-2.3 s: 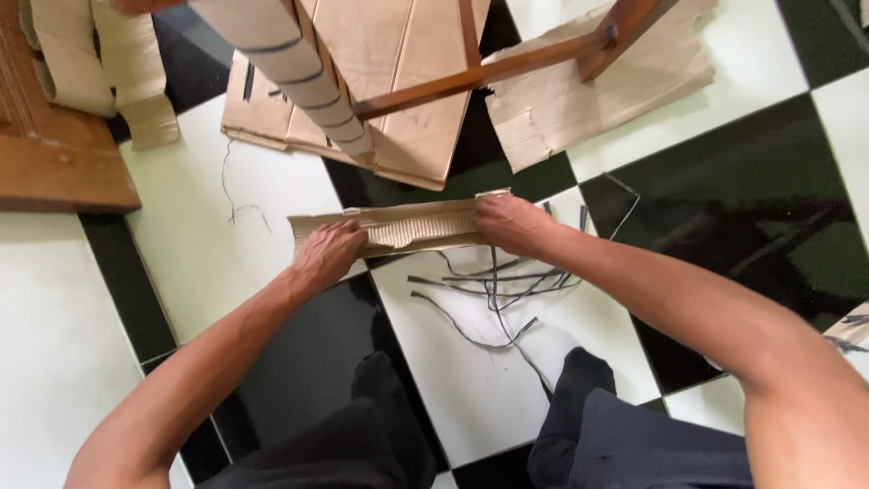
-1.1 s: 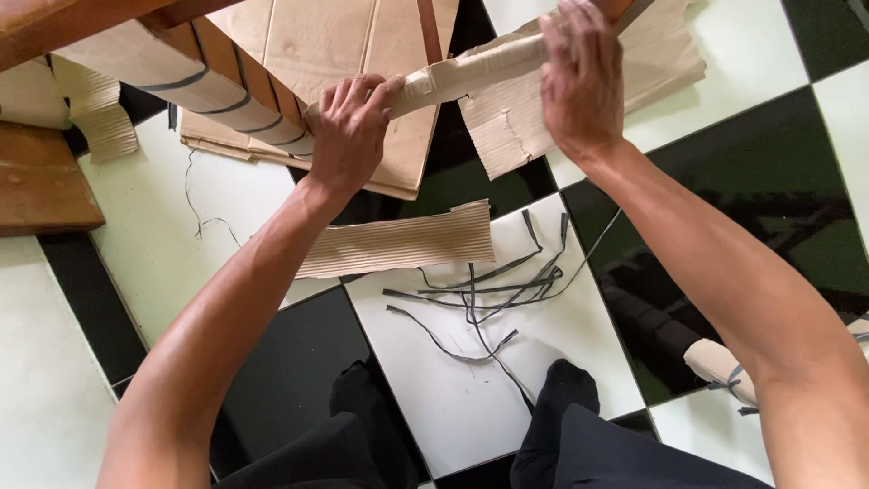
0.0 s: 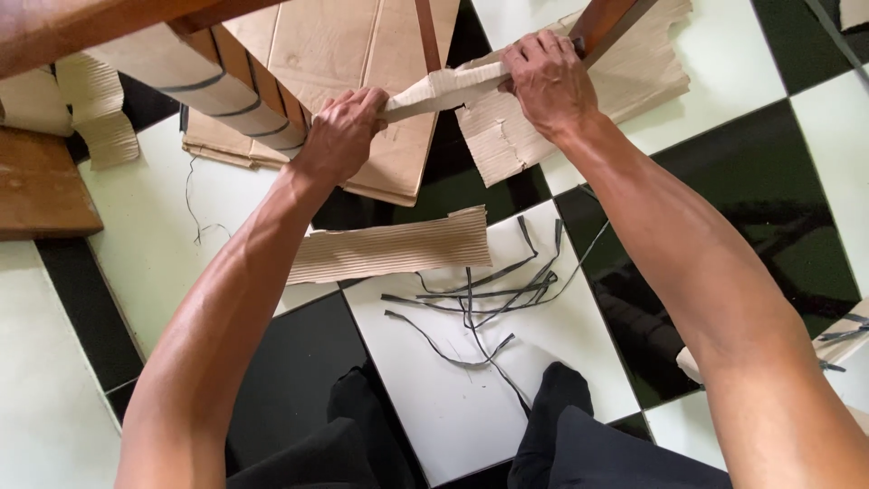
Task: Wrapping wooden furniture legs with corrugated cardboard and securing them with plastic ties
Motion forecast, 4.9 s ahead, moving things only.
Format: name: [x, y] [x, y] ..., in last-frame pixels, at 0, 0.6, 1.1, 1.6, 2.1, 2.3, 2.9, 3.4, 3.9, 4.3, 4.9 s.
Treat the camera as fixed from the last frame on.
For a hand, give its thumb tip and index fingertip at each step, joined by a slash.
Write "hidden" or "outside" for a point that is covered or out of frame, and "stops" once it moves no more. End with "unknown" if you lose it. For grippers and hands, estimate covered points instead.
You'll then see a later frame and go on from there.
corrugated cardboard strip: [387, 249] [387, 249] [387, 249] [387, 249] [373, 260] [342, 267] [303, 305] stops
black plastic tie: [497, 274] [497, 274] [497, 274] [497, 274] [500, 275] [498, 248] [429, 224] [422, 208] [431, 196] [504, 183] [469, 175]
left hand: [383, 114]/[381, 107] [382, 121]/[381, 110] [387, 129]/[393, 85] [390, 138]/[392, 89] [370, 284]/[385, 227] [336, 287]/[354, 240] [441, 236]/[424, 247] [428, 211]/[414, 211] [443, 186]/[447, 205] [407, 176]/[389, 136] [408, 133]/[409, 108]
right hand: [508, 73]/[512, 50] [510, 71]/[512, 57] [504, 90]/[505, 50] [516, 133]/[520, 117] [529, 242]/[533, 242] [529, 194]/[533, 195] [408, 183]/[414, 183] [408, 187]/[413, 194] [429, 178]/[434, 168] [480, 164]/[470, 177] [458, 170]/[452, 179]

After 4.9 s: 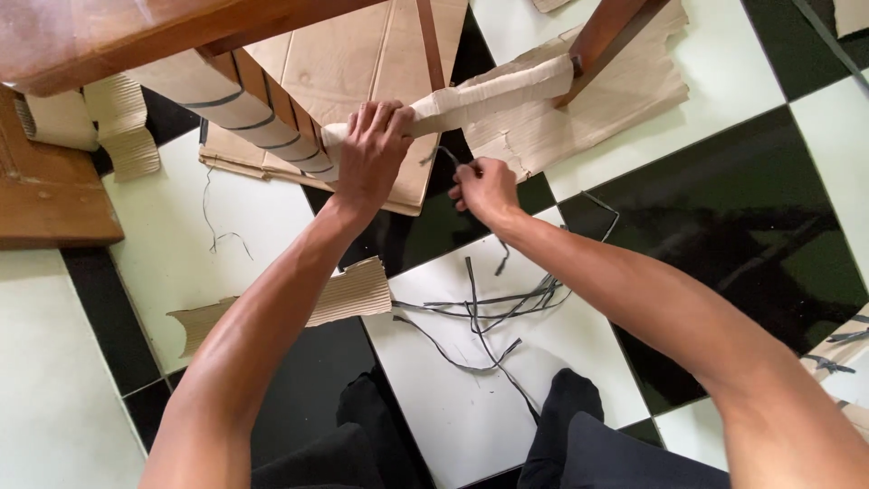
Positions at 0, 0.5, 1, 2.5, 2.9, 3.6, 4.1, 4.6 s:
corrugated cardboard strip: [445, 109] [436, 107] [436, 106] [432, 96] [448, 90] stops
black plastic tie: [468, 177] [437, 171] [406, 167] [397, 115] [411, 105] [417, 113] [414, 129] [420, 124]
left hand: [411, 138]/[411, 114] [398, 130]/[398, 113] [399, 129]/[400, 112] [406, 114]/[401, 107] [408, 114]/[406, 114] [420, 103]/[410, 99] [410, 107]/[404, 113] [417, 93]/[413, 97]
right hand: [459, 173]/[453, 182] [425, 150]/[420, 157] [418, 109]/[397, 125] [409, 110]/[413, 133] [414, 62]/[415, 76] [446, 143]/[443, 144] [413, 148]/[420, 113] [420, 153]/[414, 160]

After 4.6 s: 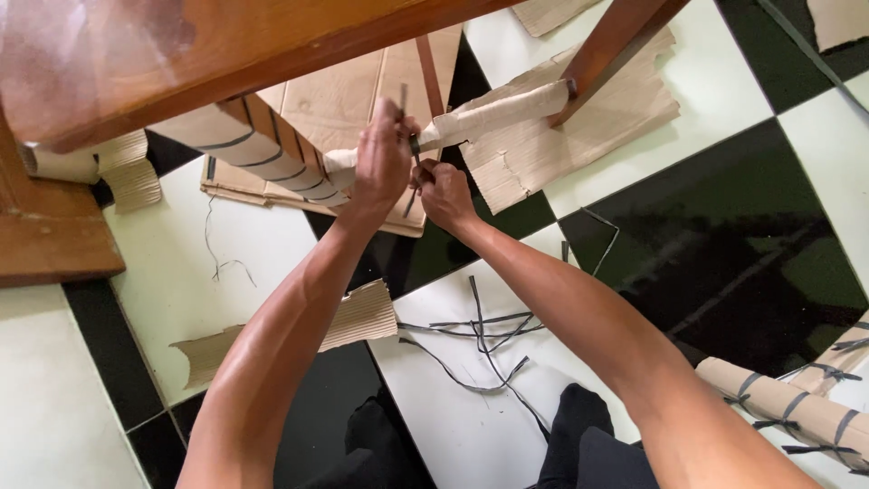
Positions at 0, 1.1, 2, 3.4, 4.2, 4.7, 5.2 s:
black plastic tie: [414, 147] [402, 141] [405, 129] stops
left hand: [410, 115]/[406, 120] [407, 157]/[403, 155] [380, 95]/[390, 94] [403, 103]/[406, 109] [407, 122]/[406, 118] [402, 122]/[397, 123] [399, 121]/[390, 124]
right hand: [415, 173]/[409, 180] [406, 140]/[409, 141] [402, 120]/[398, 129] [409, 134]/[413, 135] [413, 154]/[413, 150] [410, 126]/[410, 121] [403, 114]/[406, 114]

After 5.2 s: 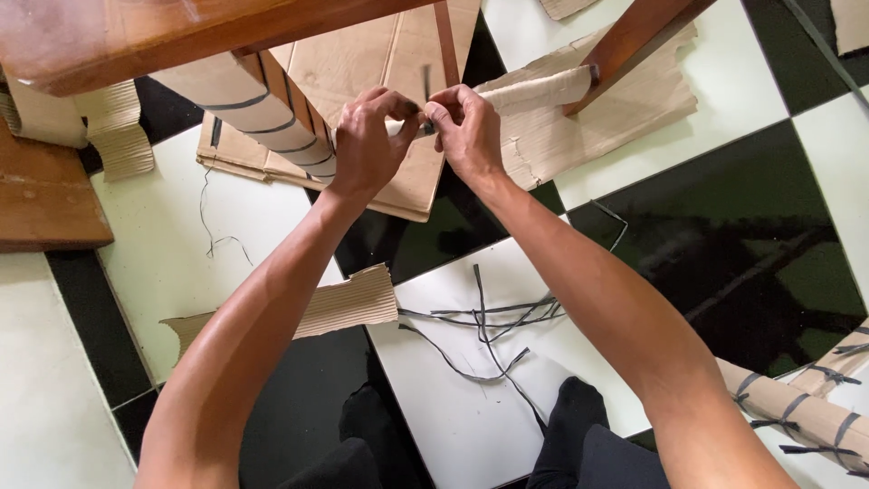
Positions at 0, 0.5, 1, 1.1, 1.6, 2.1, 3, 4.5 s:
black plastic tie: [426, 120] [424, 111] [423, 116] [421, 120] [419, 118] [420, 115] [423, 114] [453, 141]
left hand: [423, 115]/[413, 118] [411, 79]/[407, 89] [427, 119]/[419, 117] [430, 117]/[420, 119] [420, 108]/[429, 110] [429, 112]/[422, 116] [424, 109]/[418, 114] [412, 206]/[423, 183]
right hand: [427, 108]/[429, 108] [420, 110]/[420, 113] [427, 116]/[432, 112] [426, 115]/[432, 111] [431, 109]/[434, 102] [434, 107]/[436, 100] [432, 110]/[436, 105] [477, 302]/[500, 299]

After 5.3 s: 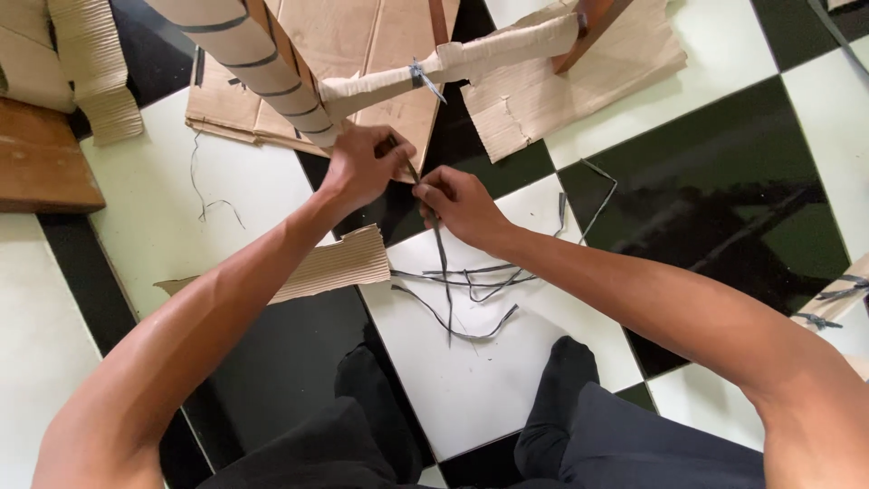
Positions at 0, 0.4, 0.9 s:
black plastic tie: [437, 234] [439, 207] [394, 169]
left hand: [412, 148]/[410, 157] [357, 116]/[363, 84] [369, 95]/[366, 92]
right hand: [424, 191]/[421, 195] [426, 171]/[424, 180] [383, 123]/[374, 126]

